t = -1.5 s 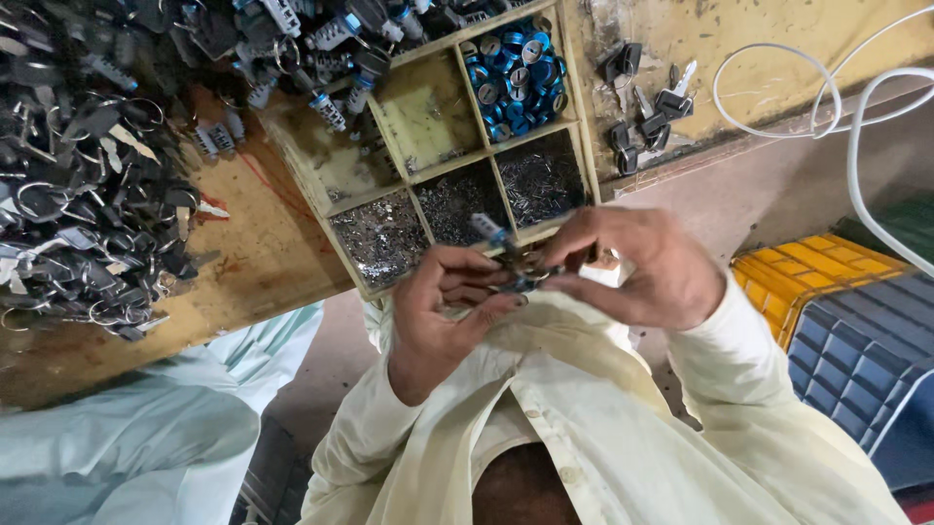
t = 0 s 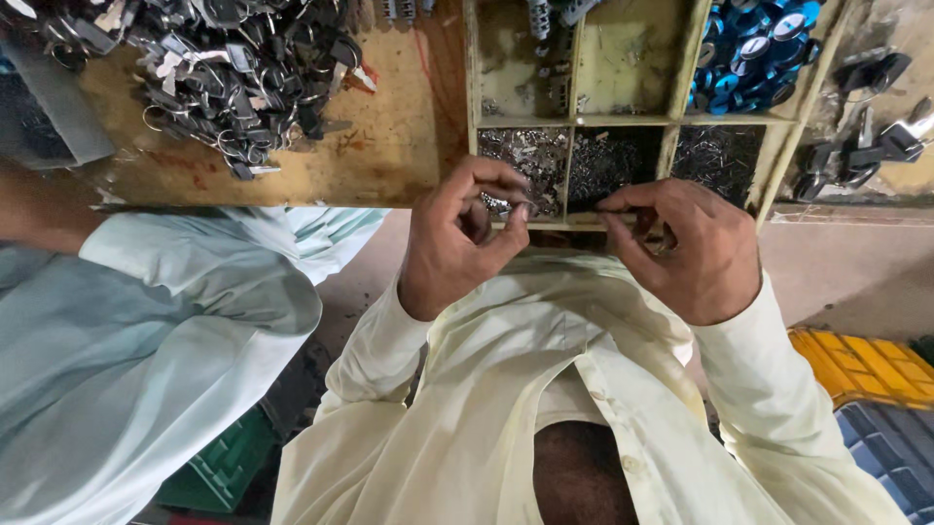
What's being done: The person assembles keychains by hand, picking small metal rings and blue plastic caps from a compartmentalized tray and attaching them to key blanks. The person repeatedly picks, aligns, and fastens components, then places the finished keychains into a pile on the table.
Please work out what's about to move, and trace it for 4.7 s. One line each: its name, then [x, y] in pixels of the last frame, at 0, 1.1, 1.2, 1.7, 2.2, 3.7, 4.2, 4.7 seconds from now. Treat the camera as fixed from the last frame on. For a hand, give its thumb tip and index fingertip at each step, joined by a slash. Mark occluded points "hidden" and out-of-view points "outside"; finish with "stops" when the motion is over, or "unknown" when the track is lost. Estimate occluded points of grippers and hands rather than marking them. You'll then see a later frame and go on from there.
small metal lock part: [522, 201] [639, 232] [638, 235] [639, 238] [624, 233] stops
left hand: [518, 221]/[517, 188] [621, 244]/[632, 218] [619, 245]/[630, 223] [618, 246]/[627, 229] [608, 244]/[619, 222] stops
right hand: [613, 224]/[616, 204] [664, 236]/[653, 233] [661, 240]/[651, 235] [658, 241]/[643, 238] [634, 238]/[640, 227] [637, 234]/[650, 223] [639, 236]/[642, 222] [636, 235]/[648, 227]

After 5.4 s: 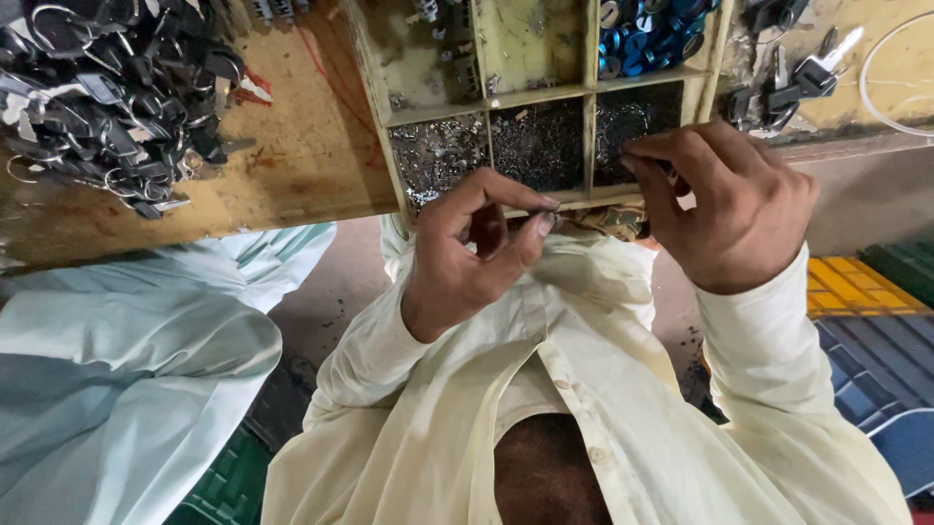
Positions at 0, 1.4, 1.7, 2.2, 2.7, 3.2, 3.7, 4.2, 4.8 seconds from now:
grey lock cylinder: hidden hidden hidden hidden hidden [554, 232] [538, 230] [519, 222] [500, 203]
small metal lock part: [553, 216] [588, 202] [585, 203] [496, 233] [409, 197] [524, 227] hidden hidden hidden
left hand: [543, 226]/[538, 207] [566, 208]/[581, 198] [562, 214]/[578, 204] [486, 257]/[489, 226] [401, 207]/[397, 188] [504, 241]/[501, 224] [524, 243]/[503, 226] [522, 233]/[495, 215] [503, 223]/[509, 188]
right hand: [632, 155]/[643, 147] [599, 208]/[625, 207] [590, 210]/[613, 212] [513, 241]/[511, 234] [432, 65]/[428, 39] [554, 240]/[569, 205] [561, 223]/[541, 200] [547, 224]/[544, 211] [573, 160]/[584, 165]

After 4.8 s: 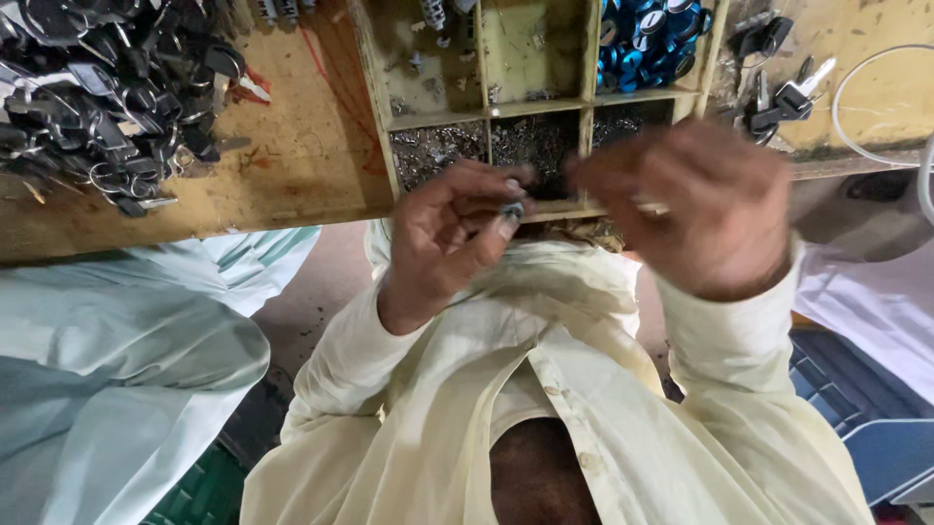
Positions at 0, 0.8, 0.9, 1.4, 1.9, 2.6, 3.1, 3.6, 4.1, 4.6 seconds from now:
black-headed keys on a ring: [763, 36] [763, 36] [763, 36] [763, 36] [771, 45] [589, 220] [560, 219] [566, 206] hidden hidden
grey lock cylinder: [511, 211] [574, 221] [580, 240] [569, 282] [591, 259] [555, 254] [542, 255] [555, 245] hidden hidden
blue lock cap: hidden [614, 207] [595, 228] [576, 285] [603, 263] [559, 253] [548, 251] [559, 241] hidden hidden
left hand: [512, 231]/[520, 198] [562, 256]/[579, 195] [566, 259]/[585, 208] [566, 300]/[579, 261] [590, 278]/[602, 245] [549, 268]/[560, 242] [532, 255]/[547, 247] [551, 255]/[559, 233] [630, 417]/[647, 243] [639, 418]/[661, 421]
right hand: [583, 172]/[595, 178] [635, 207]/[651, 185] [614, 234]/[620, 211] [593, 289]/[586, 236] [804, 60]/[828, 34] [598, 261]/[629, 240] [568, 267]/[600, 234] [577, 236]/[602, 203] [731, 165]/[758, 125] outside/[788, 340]

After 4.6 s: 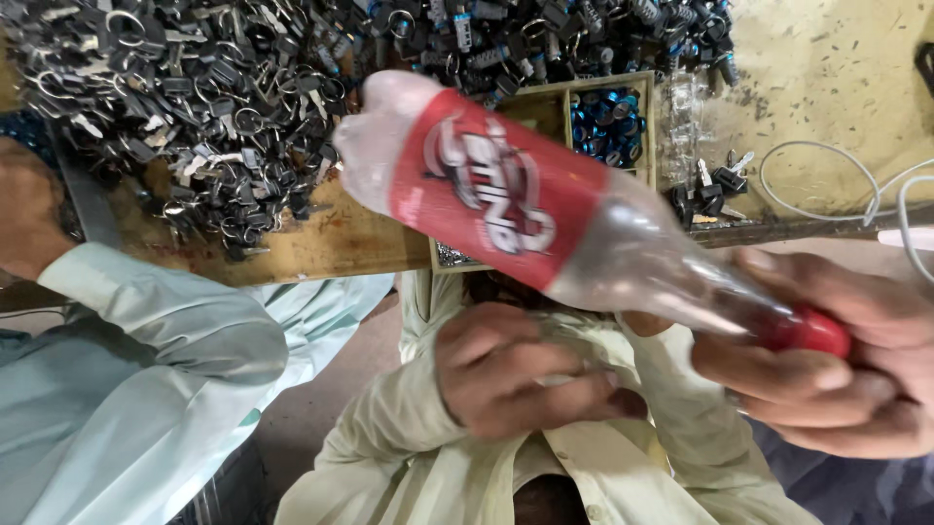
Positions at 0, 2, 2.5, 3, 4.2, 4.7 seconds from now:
right hand: [783, 267]/[686, 306] [565, 193]/[574, 161] [471, 47]/[391, 78] [664, 192]/[681, 157] [528, 255]/[531, 242] [507, 208]/[506, 194]

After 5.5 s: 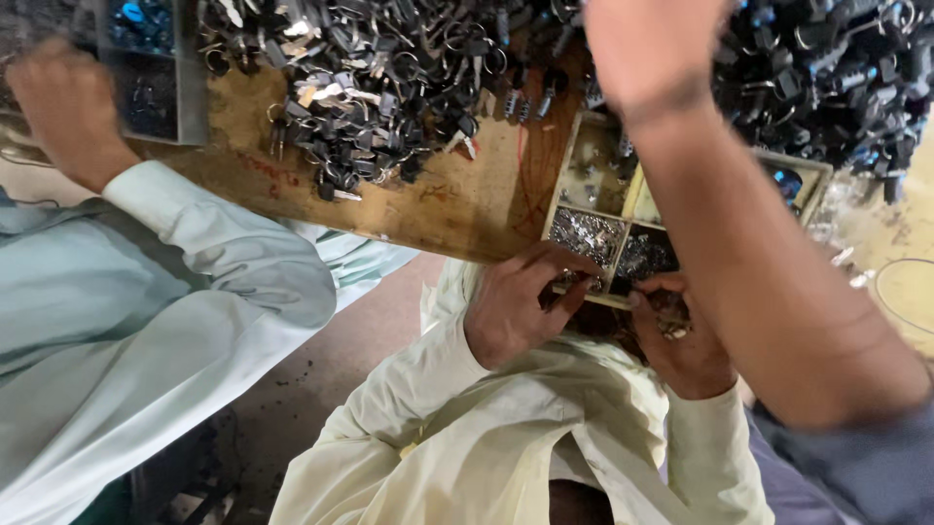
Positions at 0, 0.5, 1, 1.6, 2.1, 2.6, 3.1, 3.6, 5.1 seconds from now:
small metal lock part: hidden [594, 289] [641, 311] [647, 320] [658, 309] [682, 305] [677, 300] [698, 314] hidden
left hand: [585, 285]/[592, 269] [586, 298]/[588, 280] [620, 320]/[631, 303] [634, 326]/[645, 314] [649, 318]/[653, 306] [671, 314]/[676, 303] [669, 310]/[674, 301] [690, 320]/[693, 308] outside
right hand: [637, 299]/[649, 289] [625, 296]/[639, 283] [647, 319]/[650, 308] [650, 335]/[658, 320] [719, 315]/[740, 300] [748, 283]/[761, 277] [855, 297]/[885, 269] [710, 333]/[711, 310] [670, 301]/[684, 290]

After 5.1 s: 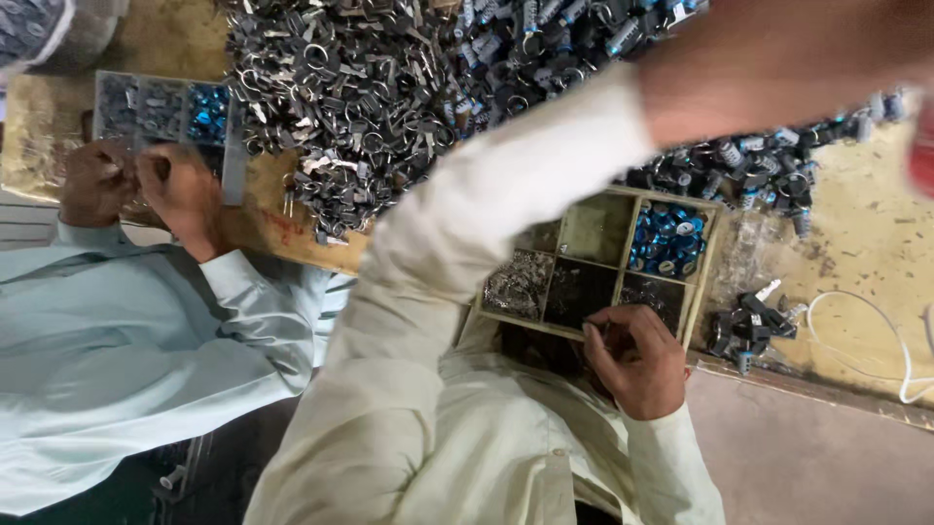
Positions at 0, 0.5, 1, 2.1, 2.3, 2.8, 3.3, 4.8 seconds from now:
small metal lock part: hidden hidden hidden [568, 329] [570, 305] [601, 319] [621, 324] [517, 271]
right hand: [592, 330]/[603, 319] [591, 322]/[602, 313] [589, 319]/[599, 311] [629, 324]/[639, 312] [632, 322]/[640, 314] [643, 332]/[654, 324] [629, 333]/[644, 329] [553, 223]/[559, 216]

